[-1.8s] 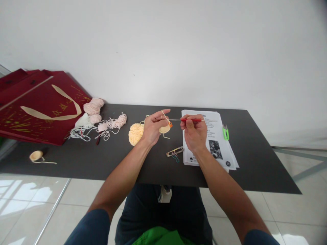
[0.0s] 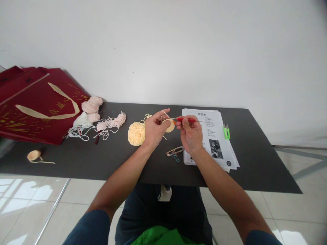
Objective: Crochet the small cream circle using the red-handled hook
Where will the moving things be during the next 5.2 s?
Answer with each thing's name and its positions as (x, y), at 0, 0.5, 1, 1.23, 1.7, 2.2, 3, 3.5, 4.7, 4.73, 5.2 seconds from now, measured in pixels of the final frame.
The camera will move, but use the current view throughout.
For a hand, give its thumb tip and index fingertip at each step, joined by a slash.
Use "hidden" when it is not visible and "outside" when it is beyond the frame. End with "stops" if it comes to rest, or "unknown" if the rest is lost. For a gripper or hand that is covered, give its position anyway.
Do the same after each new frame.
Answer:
red-handled crochet hook: (186, 120) (191, 121) (185, 132) (181, 133) (188, 121) (190, 122) (186, 118) (185, 121) (190, 121) stops
small cream crocheted circle: (170, 126) (168, 124) (167, 122) (168, 122) (170, 124) (166, 125) (169, 124) (167, 125) (162, 125) (161, 126) (159, 129)
left hand: (171, 121)/(170, 110) (169, 119)/(166, 109) (166, 117)/(162, 109) (168, 117)/(163, 109) (171, 121)/(170, 110) (169, 120)/(169, 112) (171, 120)/(170, 113) (172, 118)/(169, 110) (167, 122)/(169, 112) (167, 122)/(169, 113) (163, 125)/(169, 119)
right hand: (184, 118)/(185, 119) (186, 120)/(188, 121) (179, 129)/(177, 127) (175, 130)/(173, 127) (183, 120)/(184, 120) (184, 121)/(186, 122) (184, 116)/(184, 117) (180, 121)/(180, 118) (183, 120)/(187, 120) stops

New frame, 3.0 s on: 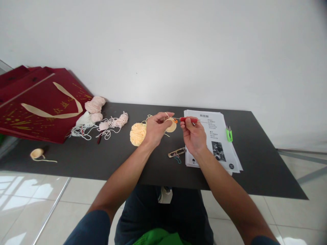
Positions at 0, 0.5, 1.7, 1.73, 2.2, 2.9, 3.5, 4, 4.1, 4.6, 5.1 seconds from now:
red-handled crochet hook: (189, 120) (187, 123) (192, 122) (192, 122) (192, 123) (189, 120) (186, 121) (190, 120) (192, 121) (195, 123) (188, 129)
small cream crocheted circle: (171, 125) (170, 126) (164, 126) (163, 126) (162, 130) (168, 125) (171, 127) (172, 126) (173, 126) (171, 126) (170, 124)
left hand: (174, 121)/(173, 114) (174, 119)/(171, 111) (169, 123)/(172, 113) (169, 123)/(172, 114) (165, 126)/(172, 120) (175, 122)/(174, 118) (176, 123)/(175, 112) (174, 122)/(173, 112) (173, 122)/(172, 112) (171, 121)/(171, 113) (169, 118)/(167, 111)
right hand: (186, 117)/(186, 119) (182, 122)/(183, 120) (186, 121)/(190, 121) (186, 122)/(190, 121) (186, 122)/(190, 122) (186, 119)/(187, 119) (184, 119)/(183, 120) (187, 119)/(188, 120) (188, 119)/(191, 120) (188, 121)/(192, 121) (182, 127)/(184, 125)

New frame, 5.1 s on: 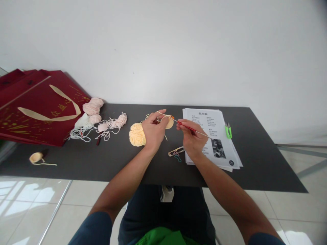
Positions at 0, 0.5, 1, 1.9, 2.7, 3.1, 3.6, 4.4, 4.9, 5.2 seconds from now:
red-handled crochet hook: (187, 127) (187, 130) (190, 122) (194, 120) (186, 120) (186, 121) (186, 121) (193, 119) (192, 120) (189, 119)
small cream crocheted circle: (169, 122) (170, 119) (171, 125) (166, 125) (169, 125) (167, 123) (167, 124) (165, 125) (161, 128) (164, 125)
left hand: (167, 117)/(165, 110) (173, 115)/(169, 107) (173, 121)/(171, 112) (170, 122)/(171, 115) (173, 120)/(173, 114) (172, 117)/(168, 108) (172, 118)/(170, 109) (171, 121)/(170, 109) (165, 124)/(172, 117) (170, 122)/(171, 118)
right hand: (181, 125)/(183, 124) (178, 127)/(178, 123) (183, 121)/(185, 120) (187, 119)/(191, 119) (182, 117)/(183, 118) (181, 121)/(182, 118) (181, 121)/(182, 118) (187, 118)/(191, 118) (187, 120)/(191, 119) (187, 118)/(189, 118)

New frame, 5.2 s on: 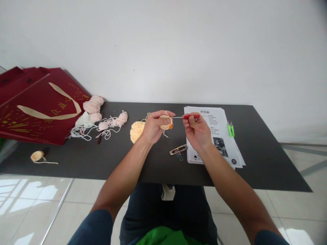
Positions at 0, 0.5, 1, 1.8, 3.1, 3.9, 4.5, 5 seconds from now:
small cream crocheted circle: (166, 122) (171, 123) (172, 124) (172, 124) (170, 119) (168, 124) (165, 127) (171, 123)
left hand: (172, 120)/(173, 115) (176, 119)/(174, 109) (175, 119)/(172, 106) (175, 118)/(171, 107) (172, 114)/(169, 105) (171, 119)/(172, 109) (169, 123)/(172, 114) (175, 119)/(173, 114)
right hand: (189, 116)/(191, 116) (185, 116)/(185, 116) (184, 115)/(184, 116) (191, 116)/(195, 116) (182, 121)/(184, 118) (189, 118)/(193, 118) (190, 119)/(194, 119) (188, 115)/(190, 116)

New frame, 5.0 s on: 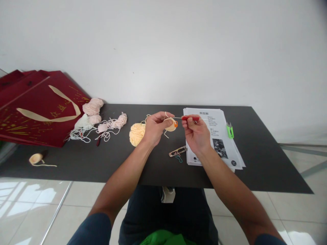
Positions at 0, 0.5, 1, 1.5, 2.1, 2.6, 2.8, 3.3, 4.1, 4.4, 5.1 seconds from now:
red-handled crochet hook: (191, 118) (187, 120) (188, 121) (185, 130) (190, 120) (193, 120) (193, 120) (188, 119) (187, 119) (192, 120) (190, 126)
small cream crocheted circle: (170, 125) (170, 125) (170, 126) (168, 122) (167, 126) (161, 126) (160, 128) (169, 126) (171, 126) (169, 126) (169, 123)
left hand: (174, 121)/(173, 116) (173, 119)/(170, 109) (174, 120)/(173, 112) (171, 116)/(169, 108) (173, 121)/(172, 110) (167, 121)/(171, 113) (166, 123)/(172, 117) (174, 123)/(175, 118) (174, 122)/(172, 109) (172, 121)/(170, 109) (169, 118)/(166, 109)
right hand: (187, 117)/(189, 118) (184, 118)/(186, 118) (184, 118)/(187, 118) (177, 127)/(178, 123) (185, 120)/(189, 119) (188, 120)/(192, 119) (188, 120)/(192, 120) (187, 118)/(189, 119) (185, 117)/(186, 119) (187, 118)/(191, 120) (184, 124)/(186, 123)

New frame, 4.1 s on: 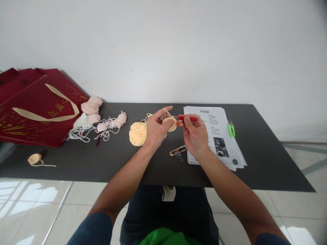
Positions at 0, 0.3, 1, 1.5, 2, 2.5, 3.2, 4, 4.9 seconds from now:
red-handled crochet hook: (188, 118) (193, 118) (191, 124) (186, 129) (195, 121) (197, 121) (189, 117) (186, 126) (196, 117)
left hand: (175, 121)/(173, 107) (172, 119)/(170, 107) (170, 117)/(166, 108) (171, 115)/(167, 106) (173, 119)/(170, 109) (169, 121)/(171, 111) (174, 120)/(173, 112) (173, 115)/(170, 107) (171, 119)/(172, 110)
right hand: (185, 116)/(187, 117) (188, 117)/(192, 118) (185, 123)/(188, 122) (179, 128)/(178, 124) (187, 119)/(190, 120) (189, 119)/(194, 119) (186, 115)/(187, 116) (179, 125)/(180, 121) (192, 116)/(195, 116)

